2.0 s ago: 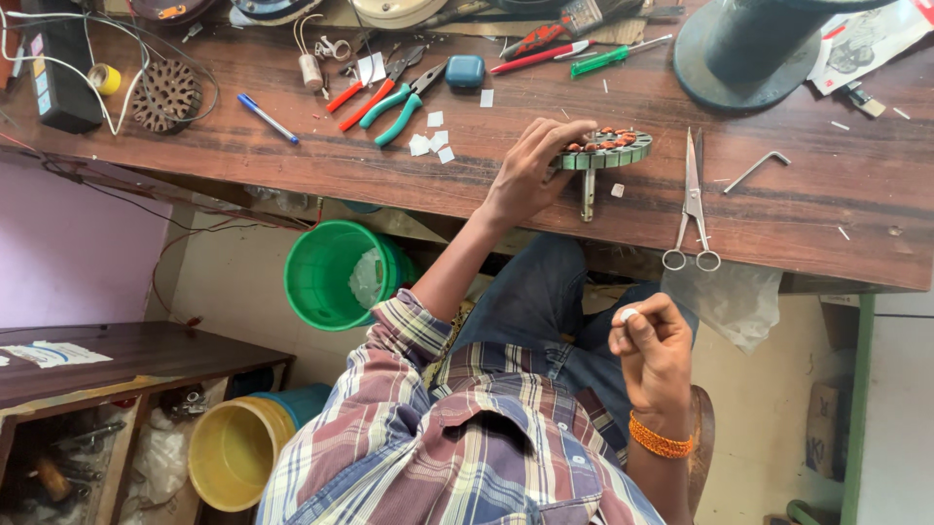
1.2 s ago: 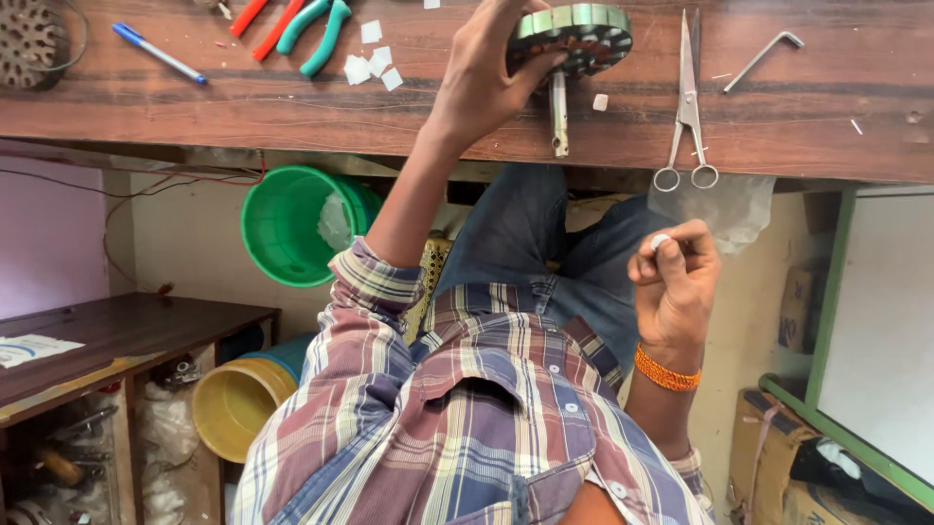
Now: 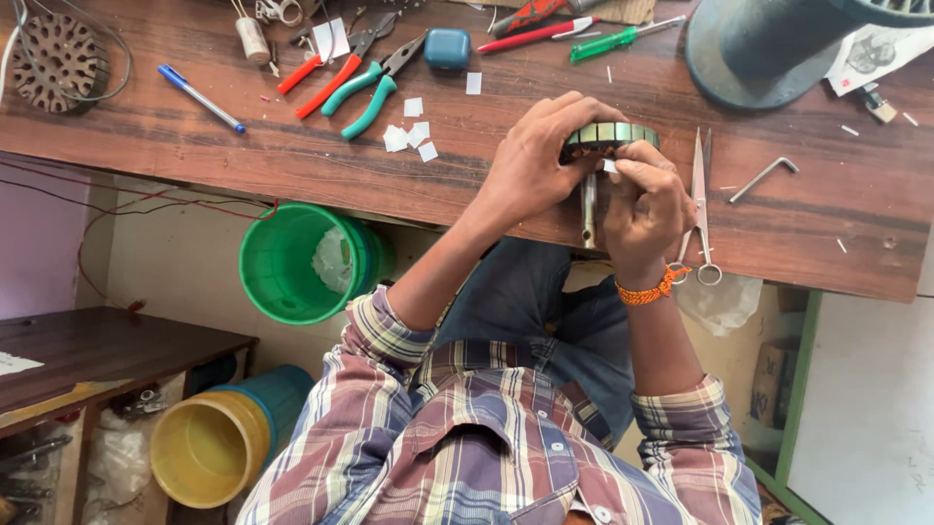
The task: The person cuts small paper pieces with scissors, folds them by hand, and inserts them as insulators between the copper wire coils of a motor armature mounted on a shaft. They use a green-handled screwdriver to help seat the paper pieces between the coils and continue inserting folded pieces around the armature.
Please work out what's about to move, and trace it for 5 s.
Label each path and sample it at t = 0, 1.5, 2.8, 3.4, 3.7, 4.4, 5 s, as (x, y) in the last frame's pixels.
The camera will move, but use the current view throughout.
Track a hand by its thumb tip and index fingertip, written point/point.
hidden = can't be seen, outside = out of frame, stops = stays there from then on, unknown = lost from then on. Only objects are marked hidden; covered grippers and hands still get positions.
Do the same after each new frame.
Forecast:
motor armature with copper coils on a shaft: (607, 141) (624, 133) (630, 148) (635, 142) (605, 193) (605, 191) (597, 192)
small white paper piece: (610, 166) (629, 147) (624, 160) hidden hidden hidden hidden
left hand: (600, 158)/(615, 121) (616, 152)/(633, 110) (613, 165)/(622, 124) (618, 164)/(604, 134) (600, 220)/(616, 160) (604, 214)/(590, 175) (603, 218)/(586, 186)
right hand: (619, 160)/(626, 164) (640, 151)/(646, 147) (640, 165)/(632, 162) (628, 168)/(627, 160) (598, 211)/(636, 171) (599, 215)/(624, 172) (611, 217)/(621, 188)

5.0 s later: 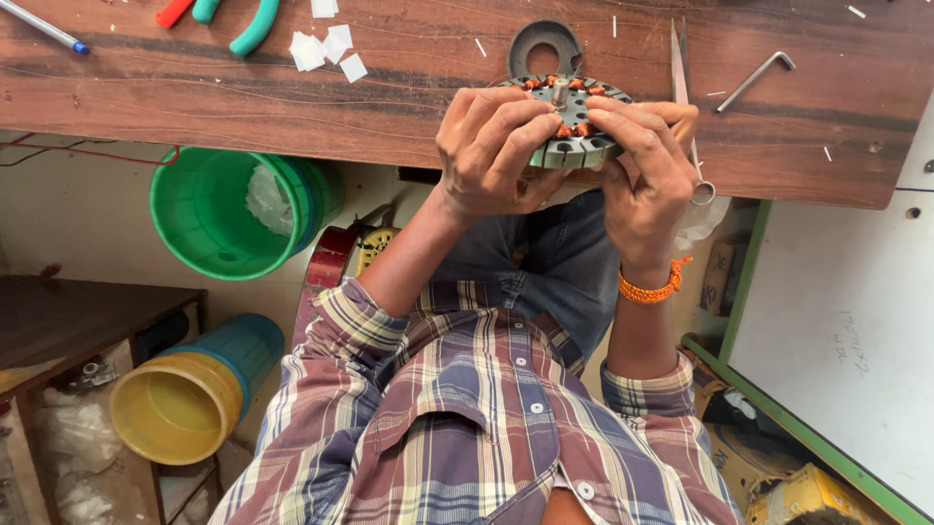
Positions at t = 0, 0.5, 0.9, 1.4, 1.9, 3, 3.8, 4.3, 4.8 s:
motor armature with copper coils on a shaft: (566, 120) (570, 113) (582, 74) (537, 51) stops
small white paper piece: (353, 67) (353, 67) (353, 67) (372, 119) (388, 163) (462, 224) (475, 217) (474, 212) (527, 253)
steel scissors: (682, 95) (682, 95) (682, 95) (682, 95) (659, 197) (461, 290) (483, 266) (695, 175) (680, 116)
left hand: (573, 151)/(553, 114) (556, 130)/(566, 83) (553, 86)/(585, 38) (439, 95)/(388, 41) (380, 163)/(391, 139) (460, 210)/(463, 212) (473, 201)/(477, 205) (466, 211)/(475, 201) (514, 253)/(518, 250)
right hand: (582, 149)/(595, 114) (583, 119)/(599, 90) (623, 93)/(633, 39) (676, 172)/(692, 166) (674, 212)/(704, 175) (481, 344)/(461, 299) (494, 327)/(478, 286) (682, 204)/(703, 184) (533, 255)/(535, 235)

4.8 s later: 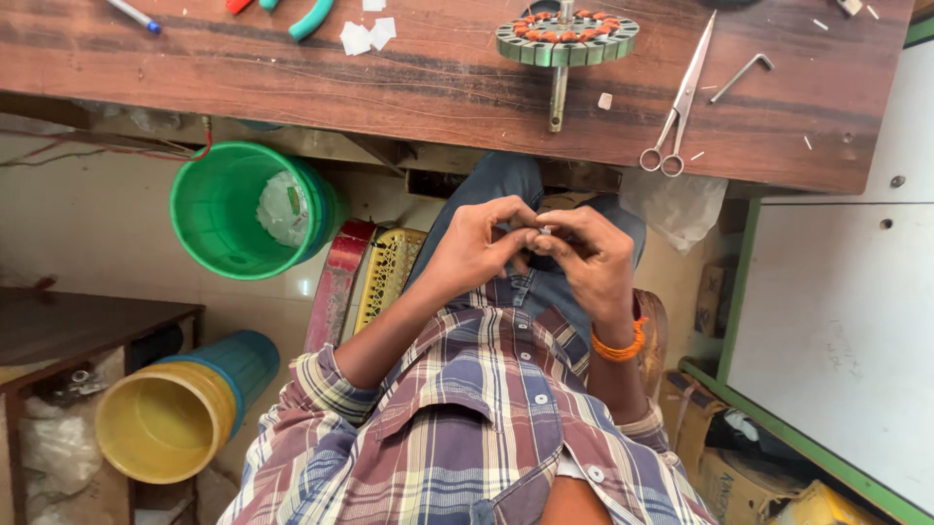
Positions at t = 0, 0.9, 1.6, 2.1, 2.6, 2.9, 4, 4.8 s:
small white paper piece: (544, 230) (540, 230) (545, 219) (535, 233) (539, 241) (545, 235) (539, 258) (618, 254)
left hand: (530, 235)/(533, 233) (528, 232)/(528, 226) (535, 225)/(537, 208) (530, 227)/(532, 219) (532, 237)/(533, 231) (534, 237)/(529, 230) (531, 271)/(534, 255) (550, 116)/(577, 68)
right hand: (548, 237)/(550, 218) (543, 232)/(546, 220) (549, 214)/(554, 202) (538, 227)/(545, 223) (543, 234)/(550, 230) (547, 228)/(553, 216) (547, 249)/(540, 252) (621, 259)/(616, 249)

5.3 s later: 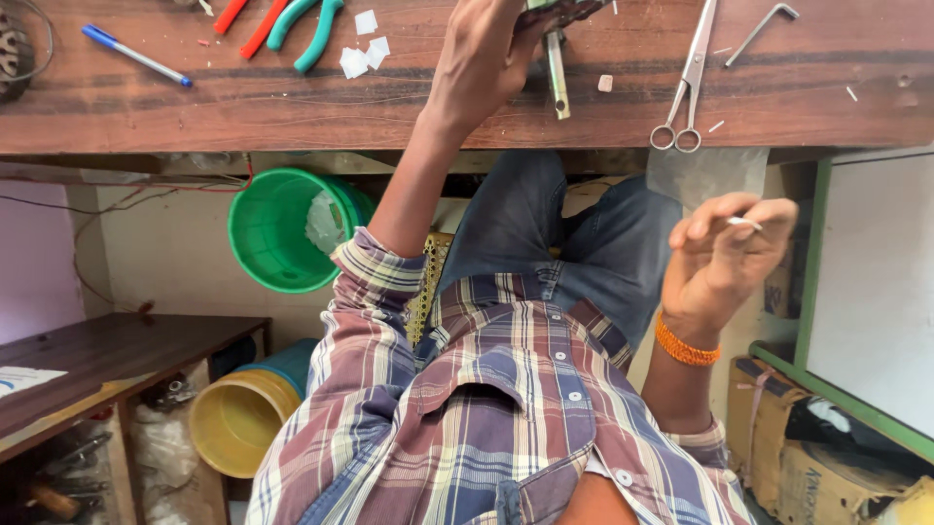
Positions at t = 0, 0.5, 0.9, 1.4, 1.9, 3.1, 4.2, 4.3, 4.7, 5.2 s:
motor armature with copper coils on a shaft: (562, 13) (566, 6) (569, 0) outside (560, 7) (572, 7) outside outside (592, 13) (570, 46)
small white paper piece: (743, 222) (595, 55) (581, 28) (573, 40) (573, 50) (577, 24) (584, 15) (581, 12) (576, 33) (570, 59)
right hand: (743, 232)/(745, 223) (604, 43)/(616, 45) (584, 12)/(597, 10) (573, 24)/(592, 23) (572, 43)/(595, 43) (590, 22)/(591, 10) (605, 40)/(592, 23) (599, 38)/(587, 19) (587, 57)/(579, 37) (564, 62)/(589, 3)

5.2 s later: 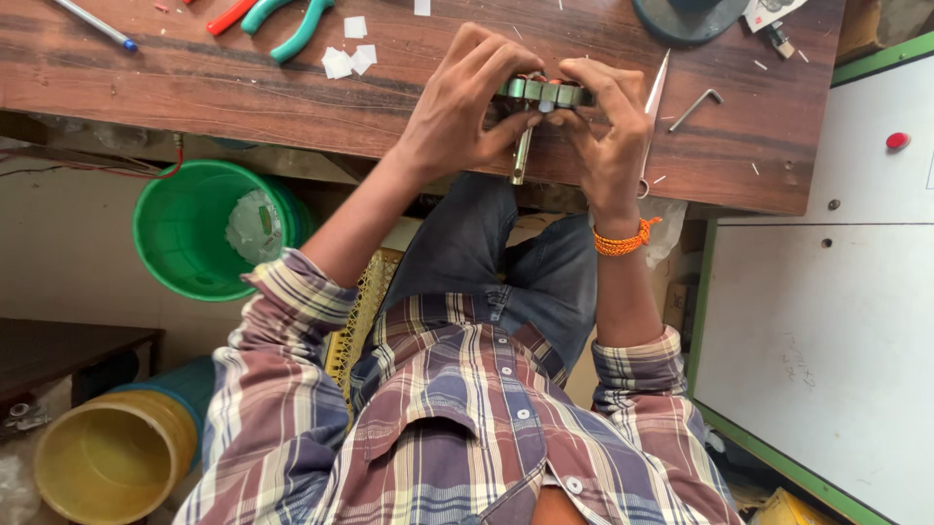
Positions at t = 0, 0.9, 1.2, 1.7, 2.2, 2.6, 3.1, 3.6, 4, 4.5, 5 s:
motor armature with copper coils on a shaft: (544, 93) (543, 111) (539, 123) (533, 126) (535, 124) (534, 127) (535, 126) (534, 125) (534, 125) (535, 123) (542, 121)
green-handled screwdriver: hidden hidden hidden hidden hidden hidden hidden hidden (702, 153) (628, 167) (612, 156)
left hand: (535, 118)/(533, 67) (537, 128)/(523, 90) (534, 147)/(521, 107) (537, 165)/(522, 128) (537, 165)/(531, 124) (529, 169)/(539, 128) (530, 166)/(539, 130) (538, 166)/(542, 127) (540, 160)/(537, 125) (536, 162)/(545, 120) (526, 159)/(559, 117)
right hand: (541, 106)/(567, 61) (539, 124)/(565, 83) (538, 138)/(557, 107) (539, 155)/(555, 131) (605, 155)/(606, 124) (707, 103)/(694, 87) unknown

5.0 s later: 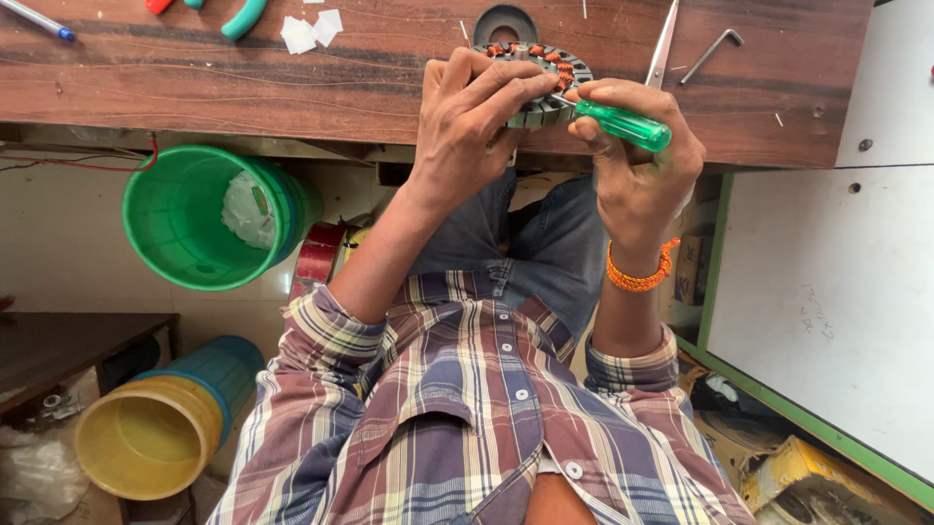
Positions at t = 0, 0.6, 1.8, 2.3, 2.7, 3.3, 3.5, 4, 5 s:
motor armature with copper coils on a shaft: (531, 82) (529, 84) (551, 31) (547, 12) (549, 7) (543, 16) (542, 15) (546, 4) (528, 39)
green-handled screwdriver: (610, 118) (676, 112) (663, 35) (632, 21) (655, 27) outside outside (665, 36) hidden
left hand: (517, 126)/(549, 76) (508, 110)/(526, 69) (542, 48)/outside (542, 24)/outside (540, 22)/outside (541, 28)/outside (544, 26)/outside (537, 18)/outside (526, 62)/outside
right hand: (578, 120)/(601, 96) (663, 108)/(678, 91) (644, 33)/(664, 0) (600, 16)/outside (622, 19)/outside outside (583, 1)/outside (632, 28)/outside (540, 68)/outside

